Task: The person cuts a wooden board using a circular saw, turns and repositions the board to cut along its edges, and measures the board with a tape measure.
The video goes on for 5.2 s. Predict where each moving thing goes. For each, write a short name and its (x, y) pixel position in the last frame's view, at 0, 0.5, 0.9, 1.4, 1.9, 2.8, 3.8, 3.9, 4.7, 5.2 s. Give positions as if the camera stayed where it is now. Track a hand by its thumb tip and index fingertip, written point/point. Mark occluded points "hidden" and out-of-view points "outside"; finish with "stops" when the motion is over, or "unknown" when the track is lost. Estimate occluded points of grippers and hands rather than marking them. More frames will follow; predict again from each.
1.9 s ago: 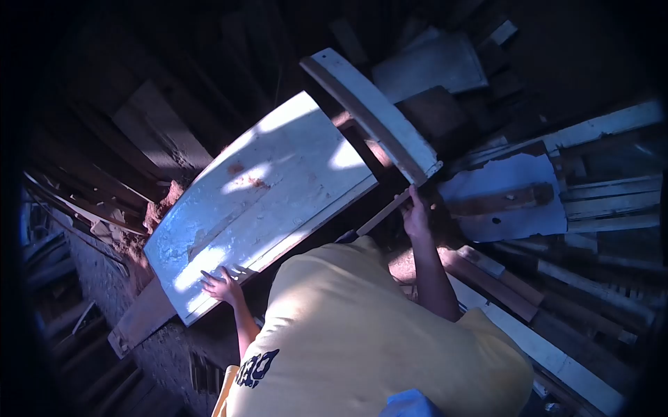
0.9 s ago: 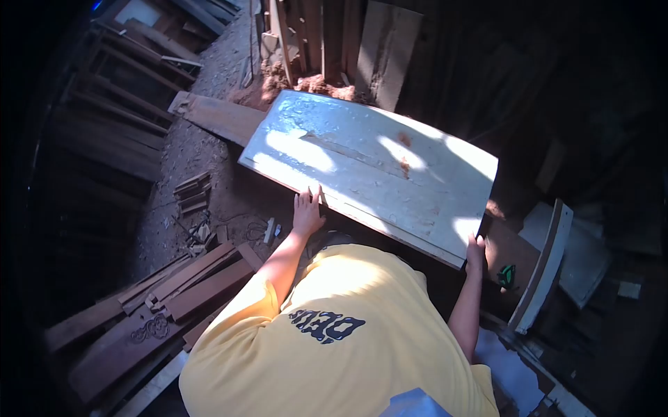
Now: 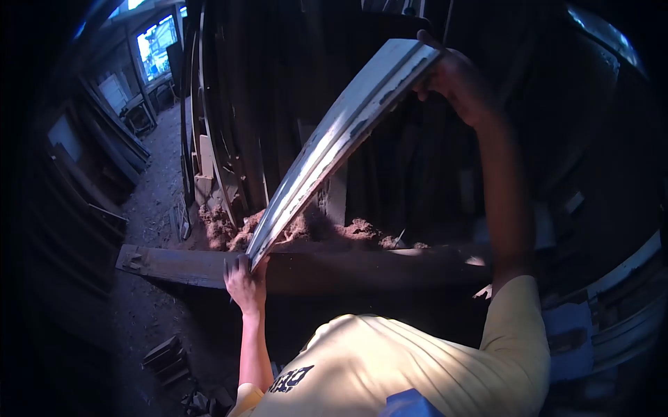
large white painted wooden board: (329, 146) (173, 133) (158, 148) (243, 236) (339, 282) (354, 289) (386, 266) (385, 265) (380, 274) (383, 271)
short white wooden block: hidden hidden hidden hidden hidden hidden (421, 263) (430, 260) (470, 275) (445, 280)
left hand: (263, 261)/(247, 259) (165, 215)/(146, 212) (137, 225)/(130, 225) (157, 271)/(167, 265) (286, 318)/(300, 316) (302, 290)/(281, 292) (393, 240)/(374, 234) (393, 239)/(375, 233) (409, 223)/(396, 226) (399, 217)/(382, 223)
right hand: (425, 35)/(410, 71) (174, 12)/(177, 30) (237, 170)/(238, 165) (229, 160)/(262, 149) (316, 231)/(331, 224) (465, 245)/(471, 240) (422, 269)/(425, 265) (427, 260)/(427, 258) (474, 288)/(478, 282) (451, 291)/(449, 285)

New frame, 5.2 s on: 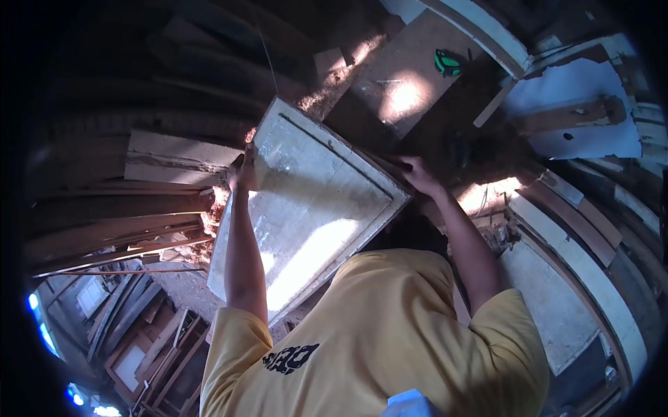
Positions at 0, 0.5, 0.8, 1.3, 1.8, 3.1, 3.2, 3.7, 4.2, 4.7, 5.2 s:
large white painted wooden board: (301, 208) (307, 204) (312, 194) (318, 191) (300, 223) stops
white and brown wooden T-shaped saw guide: (482, 29) (482, 29) (482, 29) (473, 23) (456, 69) (346, 124) stops
red circular saw: hidden hidden hidden hidden hidden (487, 163) (487, 163) (480, 160) (508, 166) (500, 243) (435, 227)
left hand: (249, 144)/(249, 158) (262, 136)/(258, 149) (267, 123)/(263, 136) (316, 154)/(292, 142) (323, 170)/(297, 158) (386, 243)/(373, 205) (386, 241)/(374, 204) (376, 247)/(349, 207) (380, 239)/(359, 198) (378, 245)/(365, 202) (378, 246)/(366, 206)
right hand: (394, 166)/(387, 154) (396, 159)/(388, 164) (404, 164)/(401, 154) (517, 62)/(515, 71) (529, 135)/(521, 132) (443, 207)/(440, 204) (452, 201)/(453, 197) (470, 161)/(475, 154) (508, 167)/(515, 158) (506, 259)/(510, 250) (442, 252)/(454, 234)

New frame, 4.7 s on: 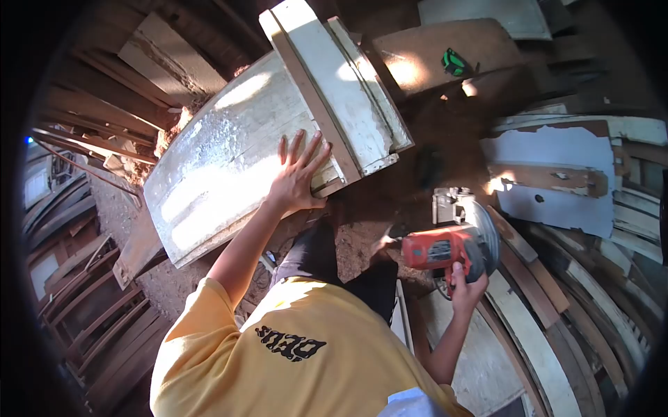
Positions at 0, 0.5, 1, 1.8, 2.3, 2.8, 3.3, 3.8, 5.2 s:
red circular saw: (454, 245) (392, 193) (380, 197) (375, 191) (370, 180) (361, 155) (349, 139) (338, 115) (311, 63)
left hand: (321, 200)/(328, 144) (321, 201)/(328, 145) (318, 165)/(309, 122) (319, 137)/(302, 100) unknown
right hand: (458, 263)/(464, 256) (394, 220)/(413, 204) (373, 215)/(393, 201) (369, 213)/(386, 205) (365, 204)/(379, 199) (355, 185)/(366, 180) (342, 161)/(354, 156) (332, 135)/(342, 129) (300, 67)/(308, 55)

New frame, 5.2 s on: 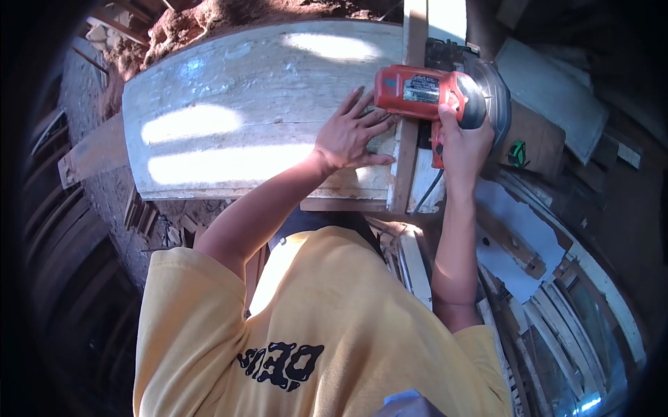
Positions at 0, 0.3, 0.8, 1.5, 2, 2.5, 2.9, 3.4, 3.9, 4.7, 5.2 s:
large white painted wooden board: (271, 113) (271, 113) (271, 113) (268, 97) (245, 69) (228, 104) (245, 92) (265, 98) (257, 97) (278, 90) (270, 92)
white and brown wooden T-shaped saw guide: (415, 125) (415, 125) (415, 125) (425, 117) (408, 116) (404, 125) (429, 127) (440, 117) (406, 168) (429, 115) (458, 142)
red circular saw: (444, 96) (446, 72) (465, 56) (465, 250) (451, 201) (433, 183) (449, 184) hidden hidden hidden hidden
narrow painted wood offcut: hidden hidden hidden (459, 94) (459, 94) (459, 94) (459, 94) (463, 86) (486, 114) hidden hidden
left hand: (392, 161)/(396, 115) (393, 159)/(401, 113) (393, 160)/(402, 116) (398, 147)/(403, 119) (380, 142)/(376, 108) (381, 141)/(380, 109) (397, 143)/(391, 113) (379, 137)/(393, 113) (219, 221)/(202, 203) (199, 187)/(184, 176) (200, 166)/(186, 159)
right hand: (444, 109)/(454, 97) (449, 80)/(454, 76) (479, 53)/(486, 53) (469, 253)/(473, 254) (445, 195)/(451, 193) (427, 181)/(431, 179) (430, 178)/(437, 173) (458, 125)/(465, 115) (476, 128)/(474, 131) (405, 185)/(455, 207) (436, 215)/(437, 209)

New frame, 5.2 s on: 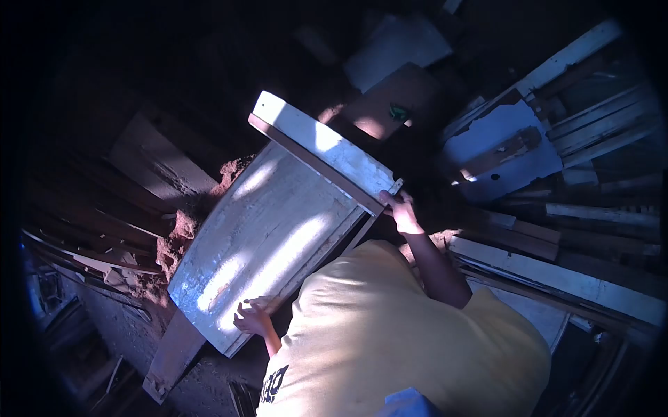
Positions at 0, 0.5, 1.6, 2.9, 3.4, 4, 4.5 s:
large white painted wooden board: (266, 245) (270, 223) (260, 230) (245, 243) stops
white and brown wooden T-shaped saw guide: (326, 151) (486, 117) (549, 273) hidden hidden hidden hidden
green and black tape measure: (399, 113) (399, 113) (399, 113) (320, 181) (286, 231) (249, 294) (266, 285)
left hand: (250, 303)/(239, 305) (299, 201)/(288, 194) (275, 245)/(261, 234) (265, 333)/(253, 336) outside (243, 312)/(242, 300) (219, 308)/(219, 305)
right hand: (384, 192)/(387, 191) (509, 176)/(514, 179) (472, 213)/(478, 208) (314, 182)/(309, 164) (282, 265)/(271, 248) (265, 286)/(242, 274) (275, 279)/(266, 274)

